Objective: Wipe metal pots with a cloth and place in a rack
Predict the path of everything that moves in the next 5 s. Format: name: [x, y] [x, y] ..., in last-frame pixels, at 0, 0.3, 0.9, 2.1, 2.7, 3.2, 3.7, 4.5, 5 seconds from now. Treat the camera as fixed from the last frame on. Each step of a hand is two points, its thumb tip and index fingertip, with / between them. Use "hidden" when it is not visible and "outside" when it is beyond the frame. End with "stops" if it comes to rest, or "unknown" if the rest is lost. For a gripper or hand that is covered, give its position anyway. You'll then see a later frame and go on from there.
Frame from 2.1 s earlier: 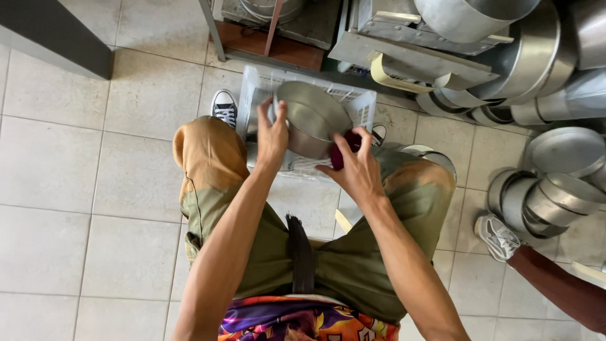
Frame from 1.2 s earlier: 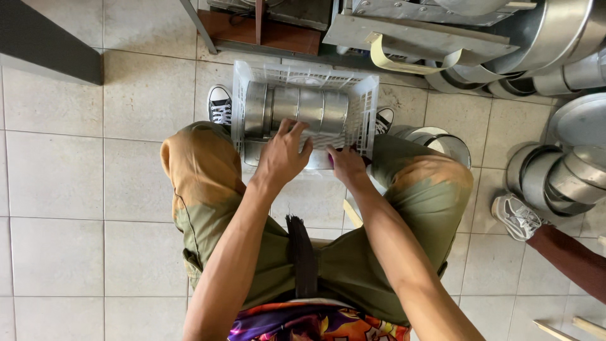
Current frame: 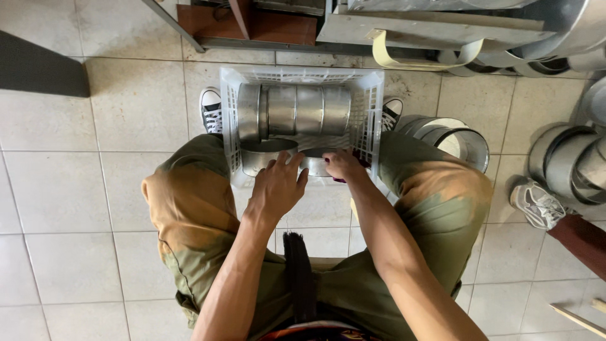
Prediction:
magenta cloth: [358, 161] [334, 165] [490, 141] [415, 243] [427, 186] [439, 180] [551, 239] [434, 213] [284, 202]
shallow round aluminium pot: [318, 161] [330, 166] stops
deep round aluminium pot: hidden hidden [511, 187] [511, 187] [492, 168] [506, 168] outside [291, 168] [330, 237]
left hand: [306, 172]/[303, 159] [308, 172]/[305, 158] [391, 173]/[400, 162] [520, 250]/[526, 249] [500, 242]/[487, 238] [526, 254]/[533, 254] [338, 188]/[354, 179] [221, 133]/[247, 127] [258, 142]/[279, 143]
right hand: [327, 163]/[323, 159] [325, 161]/[332, 142] [503, 147]/[527, 125] [429, 229]/[426, 229] [431, 167]/[432, 164] [450, 172]/[448, 169] outside [503, 219]/[475, 188] [256, 250]/[240, 208]

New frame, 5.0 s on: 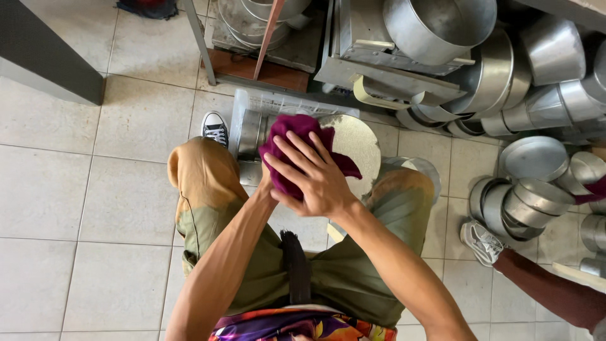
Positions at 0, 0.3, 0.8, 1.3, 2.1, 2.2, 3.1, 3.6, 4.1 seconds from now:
magenta cloth: [301, 152] [339, 116] [321, 139] [312, 162] [323, 126] [330, 128] [316, 146] [361, 160] [323, 155]
deep round aluminium pot: [341, 154] [315, 147] [330, 162] [328, 149] [315, 156] [317, 157] [319, 169] [353, 173] [340, 171]
left hand: [273, 130]/[286, 138] [265, 118]/[280, 136] [277, 123]/[288, 144] [280, 128]/[293, 158] [291, 148]/[294, 165] [289, 145]/[298, 165] [284, 135]/[283, 162] [305, 150]/[298, 162] [300, 134]/[290, 167]
right hand: [273, 192]/[268, 153] [345, 119]/[342, 97] [305, 141]/[304, 116] [301, 178]/[306, 153] [327, 125]/[326, 110] [329, 125]/[325, 118] [319, 141]/[319, 121] [355, 144]/[352, 148] [325, 154]/[326, 134]

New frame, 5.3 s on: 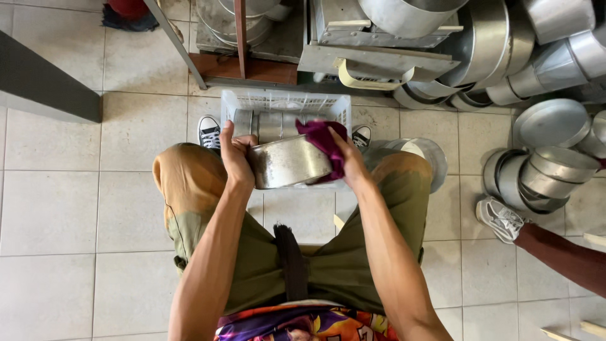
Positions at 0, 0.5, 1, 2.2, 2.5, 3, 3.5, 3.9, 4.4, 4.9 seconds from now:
magenta cloth: [324, 144] [328, 148] [323, 140] [350, 144] [318, 158] [314, 154] [334, 149] [338, 137] [314, 121] [278, 138]
deep round aluminium pot: [290, 160] [305, 164] [293, 155] [315, 158] [308, 163] [293, 152] [299, 159] [298, 129] [317, 143] [316, 134]
left hand: [224, 119]/[255, 147] [289, 134]/[285, 154] [262, 126]/[259, 156] [287, 137]/[290, 140] [286, 131]/[281, 159] [261, 130]/[272, 147] [254, 139]/[261, 162] [268, 129]/[253, 104] [276, 124]/[280, 103] [264, 131]/[273, 108]
right hand: [325, 126]/[320, 124] [320, 131]/[326, 136] [323, 128]/[328, 108] [344, 131]/[342, 143] [296, 161]/[300, 135] [318, 146]/[330, 128] [340, 140]/[331, 140] [343, 138]/[341, 140] [337, 117]/[332, 103] [257, 142]/[264, 132]

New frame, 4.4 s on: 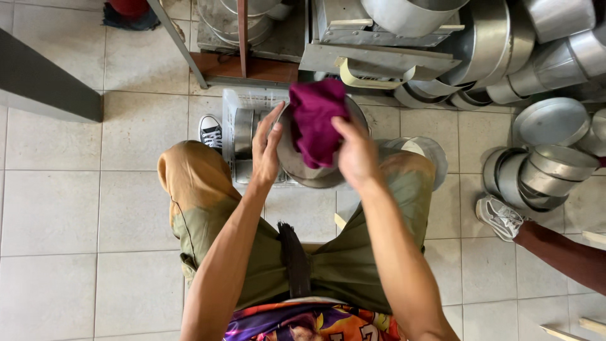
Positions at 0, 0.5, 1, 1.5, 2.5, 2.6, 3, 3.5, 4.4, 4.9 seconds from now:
magenta cloth: [317, 120] [281, 138] [292, 125] [321, 145] [319, 138] [302, 146] [330, 128] [334, 123] [308, 157] [331, 120]
deep round aluminium pot: [320, 142] [319, 134] [328, 133] [297, 129] [320, 105] [311, 112] [316, 109] [319, 108] [312, 118] [305, 113]
left hand: [279, 124]/[282, 103] [267, 130]/[275, 107] [275, 135]/[277, 107] [248, 121]/[245, 90] [298, 137]/[275, 112] [288, 133]/[268, 112] [300, 136]/[270, 105] [292, 125]/[269, 94] [289, 135]/[266, 109] [285, 129]/[258, 105]
right hand: [340, 117]/[335, 102] [261, 141]/[267, 131] [310, 88]/[297, 89] [299, 179]/[295, 171] [304, 169]/[294, 148] [287, 180]/[280, 151] [310, 181]/[296, 147] [333, 149]/[322, 144] [292, 185]/[279, 158] [319, 171]/[307, 139]

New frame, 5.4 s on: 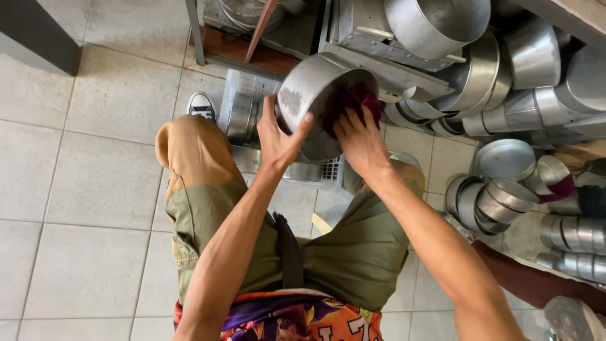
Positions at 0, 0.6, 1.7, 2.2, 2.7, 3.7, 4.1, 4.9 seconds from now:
magenta cloth: [354, 107] [350, 121] [320, 158] [312, 162] [347, 108] [304, 172] [321, 198] [321, 177]
deep round aluminium pot: [327, 107] [330, 112] [329, 126] [330, 118] [325, 122] [332, 144] [316, 169] [333, 197]
left hand: [311, 120]/[283, 95] [303, 115]/[283, 84] [320, 140]/[299, 108] [311, 130]/[290, 101] [304, 113]/[288, 93] [305, 139]/[294, 102] [285, 176]/[268, 152] [313, 205]/[313, 165]
right hand: [343, 143]/[334, 130] [345, 146]/[338, 142] [296, 197]/[297, 159] [313, 173]/[299, 145] [335, 134]/[339, 124] [296, 193]/[300, 168] [334, 204]/[340, 191] [316, 188]/[331, 164]

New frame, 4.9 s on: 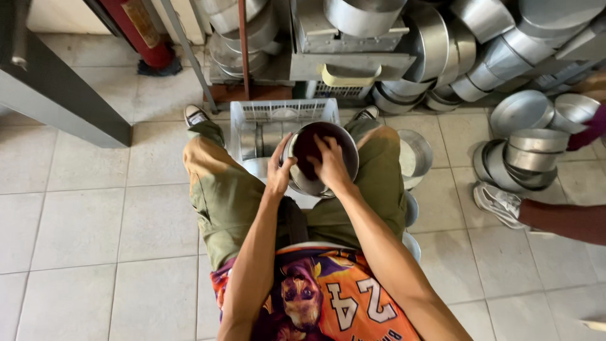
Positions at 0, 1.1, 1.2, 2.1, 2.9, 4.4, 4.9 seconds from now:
magenta cloth: [311, 150] [333, 164] [331, 181] [312, 145] [328, 149] [324, 157] [328, 167]
deep round aluminium pot: [321, 158] [328, 168] [326, 170] [291, 113] [304, 141] [303, 157] [304, 165]
left hand: [298, 159]/[292, 132] [305, 165]/[304, 138] [302, 165]/[301, 138] [257, 104]/[258, 116] [298, 176]/[294, 168] [304, 176]/[304, 168] [312, 189]/[303, 174]
right hand: [309, 160]/[315, 137] [335, 164]/[329, 161] [335, 180]/[328, 173] [300, 154]/[315, 107] [316, 146]/[317, 125] [311, 153]/[314, 141] [313, 165]/[312, 151]

